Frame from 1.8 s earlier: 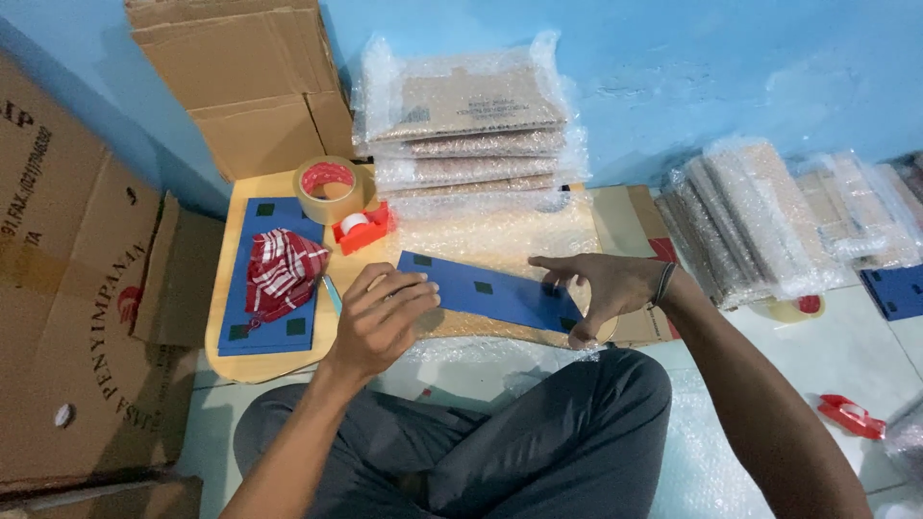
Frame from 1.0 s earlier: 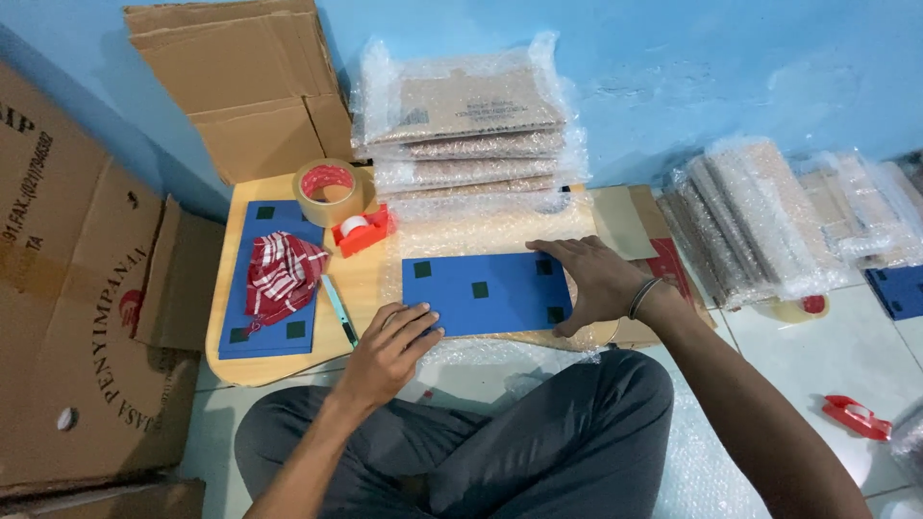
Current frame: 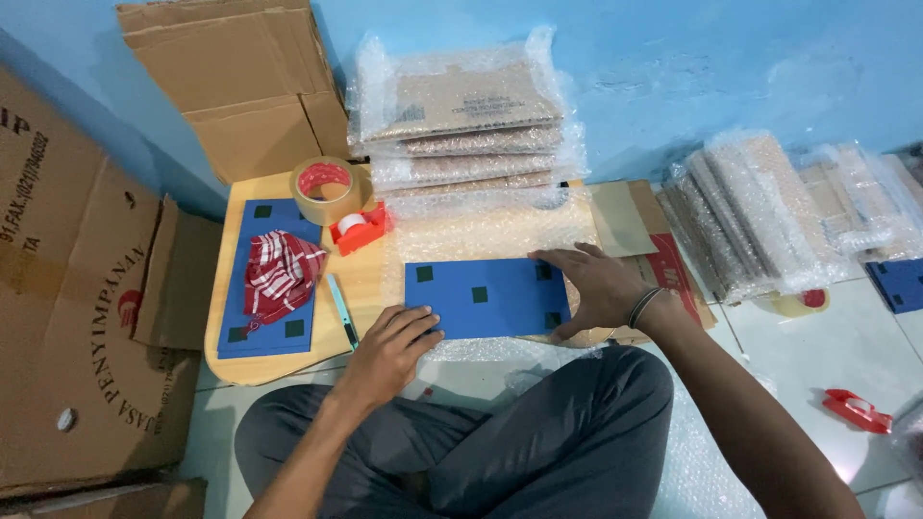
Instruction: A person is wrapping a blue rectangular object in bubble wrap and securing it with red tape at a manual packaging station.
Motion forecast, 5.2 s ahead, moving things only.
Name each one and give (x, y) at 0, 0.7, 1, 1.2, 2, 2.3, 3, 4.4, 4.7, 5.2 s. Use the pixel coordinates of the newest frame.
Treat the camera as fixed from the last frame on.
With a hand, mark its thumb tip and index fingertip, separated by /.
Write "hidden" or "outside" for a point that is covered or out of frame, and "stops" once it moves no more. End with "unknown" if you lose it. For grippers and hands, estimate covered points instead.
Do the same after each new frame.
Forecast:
left hand: (422, 338)/(442, 335) (446, 378)/(445, 341) (443, 347)/(447, 334) (443, 339)/(443, 335) (432, 326)/(434, 320) (431, 321)/(433, 315) (448, 339)/(447, 341) (446, 359)/(444, 344) (434, 343)/(435, 333) (374, 254)/(353, 218)
right hand: (547, 341)/(533, 252) (537, 381)/(521, 316) (529, 348)/(530, 332) (533, 335)/(540, 328) (546, 321)/(544, 310) (521, 338)/(513, 331) (473, 356)/(486, 332) (491, 345)/(490, 328) (490, 330)/(493, 325) (487, 323)/(494, 328)

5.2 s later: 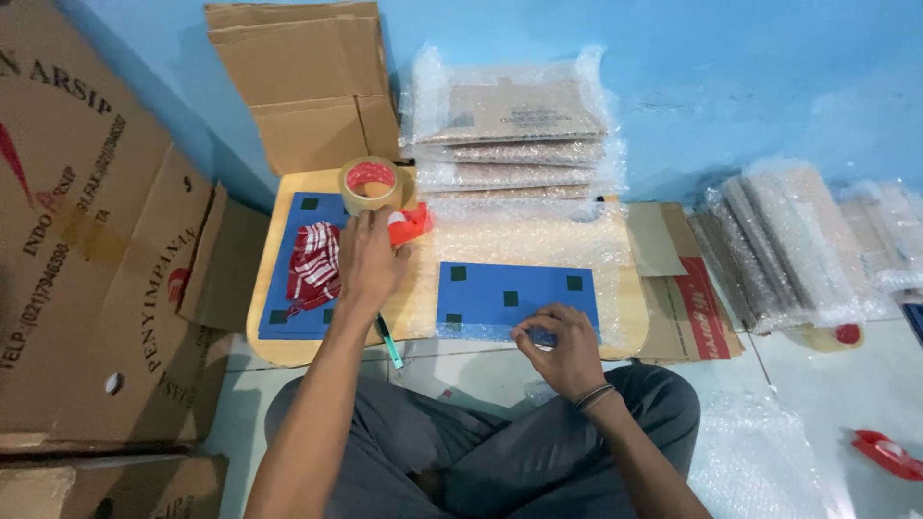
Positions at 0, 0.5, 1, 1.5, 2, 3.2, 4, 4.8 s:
blue rectangular board with dark squares: (516, 301) (526, 299) (532, 300) (537, 284) stops
red tape dispenser: (408, 223) (406, 236) (521, 284) (522, 289) (521, 295) stops
left hand: (409, 250)/(391, 213) (415, 261)/(393, 230) (526, 308)/(513, 272) (526, 312)/(519, 276) (522, 314)/(521, 280) (523, 316)/(526, 284) (520, 318)/(519, 284) (522, 318)/(518, 284)
right hand: (515, 326)/(520, 331) (514, 322)/(521, 328) (526, 328)/(528, 327) (555, 272)/(548, 259) (549, 290)/(553, 293) (574, 303)/(572, 314) (568, 305)/(569, 318) (565, 301)/(567, 311)

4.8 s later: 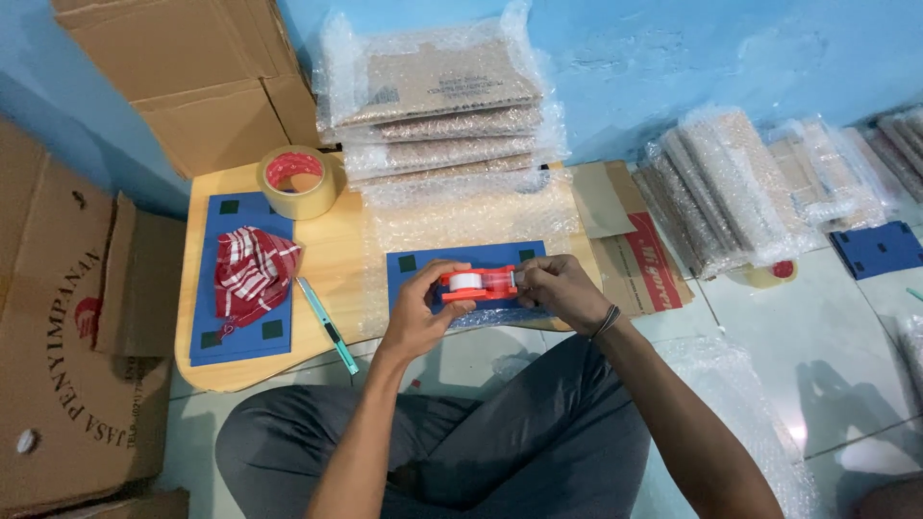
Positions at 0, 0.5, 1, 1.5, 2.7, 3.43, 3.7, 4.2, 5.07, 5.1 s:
blue rectangular board with dark squares: (469, 264) (469, 264) (471, 291) (482, 288) (503, 282) (499, 280) (500, 281) (499, 278) (488, 277) (487, 277)
bubble wrap sheet: (466, 232) (466, 232) (466, 232) (474, 230) (487, 230) (481, 228) (483, 229) (484, 227) (476, 227) (475, 228)
red tape dispenser: (479, 284) (467, 277) (449, 255) (333, 266) stops
left hand: (477, 305)/(469, 269) (467, 298)/(457, 261) (453, 275)/(434, 243) (342, 288)/(318, 260) (495, 302)/(502, 312) (487, 311)/(494, 319) (492, 312)/(498, 318) (493, 313)/(491, 314) (461, 313)/(451, 308) (461, 313)/(451, 309)
right hand: (520, 279)/(523, 289) (541, 247)/(542, 251) (491, 330)/(503, 282) (492, 319)/(498, 283) (513, 308)/(510, 301) (507, 293)/(506, 284) (508, 272)/(494, 284) (492, 289)/(495, 288) (501, 279)/(495, 291) (500, 280)/(495, 292)

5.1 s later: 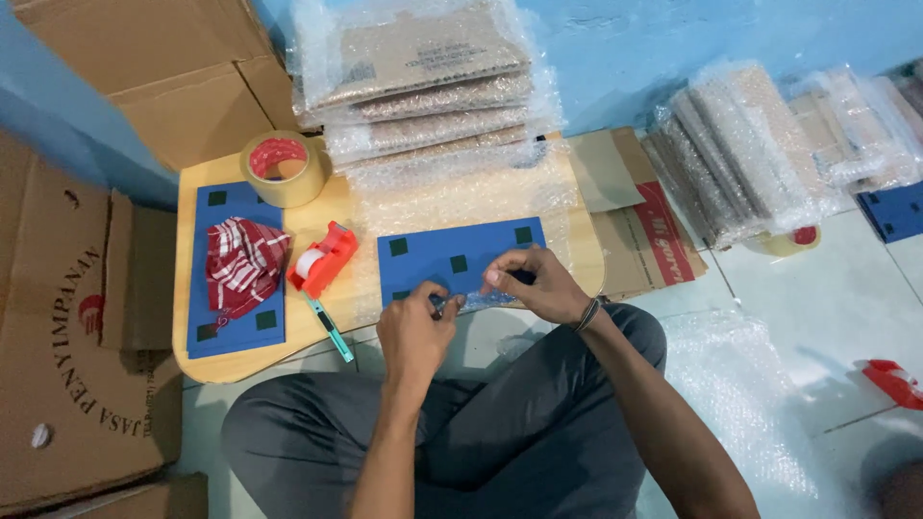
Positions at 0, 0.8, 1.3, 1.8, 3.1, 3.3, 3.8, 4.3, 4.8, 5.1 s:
blue rectangular board with dark squares: (463, 268) (462, 271) (462, 270) (462, 273) (464, 274) (464, 272) (464, 273) (463, 275) (488, 294) (511, 320)
bubble wrap sheet: (460, 213) (461, 219) (461, 218) (461, 220) (461, 221) (460, 218) (460, 221) (459, 224) (485, 235) (498, 252)
left hand: (451, 303)/(442, 298) (456, 302)/(438, 296) (455, 302)/(440, 296) (457, 307)/(441, 297) (456, 306)/(442, 297) (447, 297)/(438, 301) (450, 328)/(457, 299) (435, 321)/(452, 301) (450, 335)/(469, 322) (489, 378)/(499, 355)
right hand: (490, 267)/(486, 280) (485, 285)/(483, 292) (471, 300)/(480, 286) (476, 296)/(482, 285) (475, 278)/(480, 249) (479, 250)/(485, 235) (509, 222)/(508, 207) (500, 192)/(503, 186) (496, 153)/(504, 147) (545, 107)/(547, 106)

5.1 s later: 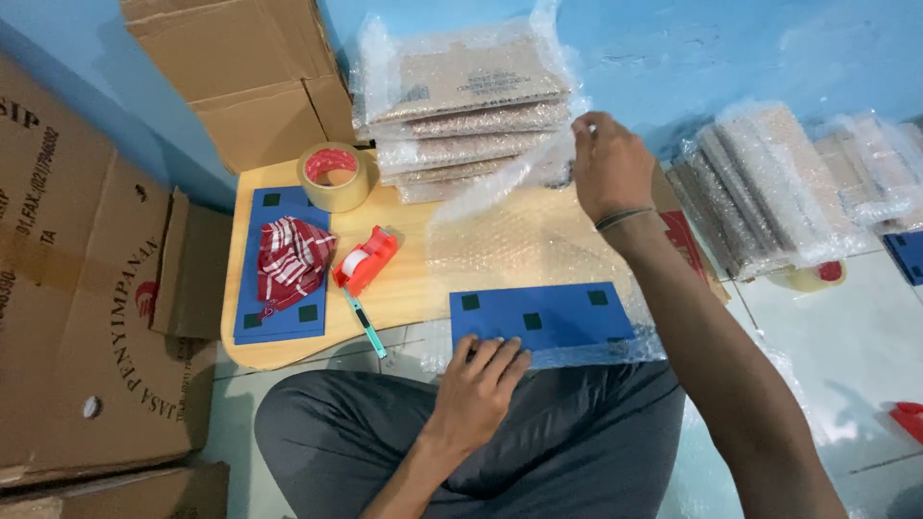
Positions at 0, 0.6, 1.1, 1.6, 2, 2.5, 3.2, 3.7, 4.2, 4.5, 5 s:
blue rectangular board with dark squares: (539, 321) (532, 317) (530, 315) (545, 283) (513, 265) (515, 283) (504, 289) (508, 289) (511, 284) (507, 284) (504, 288)
bubble wrap sheet: (531, 257) (527, 258) (528, 260) (537, 258) (522, 248) (521, 261) (509, 260) (515, 261) (519, 281) (515, 283) (511, 286)
left hand: (515, 376)/(526, 355) (492, 358)/(506, 338) (486, 352)/(504, 328) (468, 281)/(486, 263) (476, 222)/(468, 237) (473, 242)/(464, 260) (468, 218)/(464, 195) (465, 221)/(465, 214) (467, 315)/(479, 300) (466, 318)/(473, 314) (481, 329)/(476, 307)
right hand: (584, 126)/(585, 126) (606, 140)/(609, 118) (594, 364)/(593, 329) (610, 285)/(600, 286) (596, 245)/(605, 274) (584, 260)/(611, 246) (529, 276)/(530, 253) (530, 278)/(534, 255) (545, 275)/(565, 286) (576, 287)/(584, 292) (524, 325)/(522, 293)

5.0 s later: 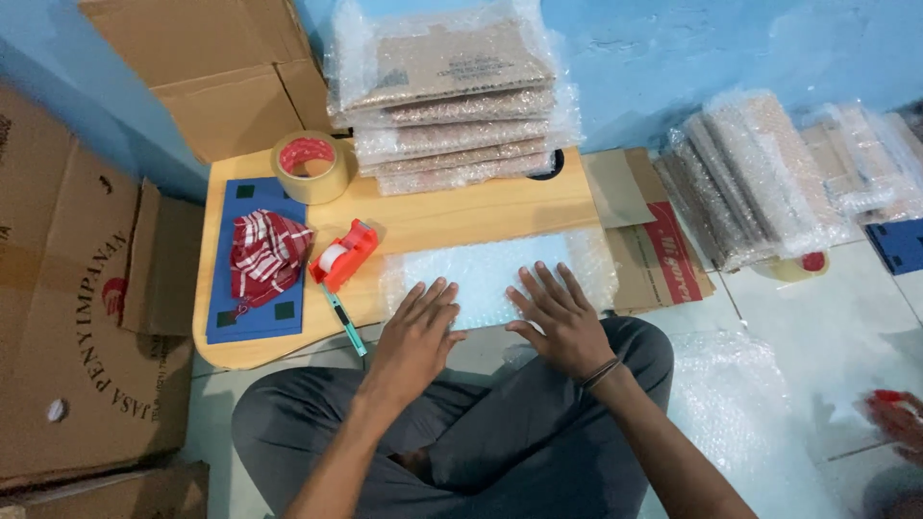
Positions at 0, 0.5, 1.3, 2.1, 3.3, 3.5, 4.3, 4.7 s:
red tape dispenser: (343, 254) (343, 254) (343, 254) (368, 242) (466, 262) (475, 262) stops
left hand: (464, 328)/(459, 305) (457, 323)/(458, 295) (446, 329)/(448, 290) (379, 262)/(356, 225) (477, 286)/(464, 247) stops
right hand: (509, 321)/(506, 289) (505, 328)/(503, 289) (513, 323)/(500, 294) (497, 321)/(500, 293) (502, 262)/(505, 259) (518, 260)/(515, 266) (521, 261)/(530, 278) (519, 264)/(530, 276)

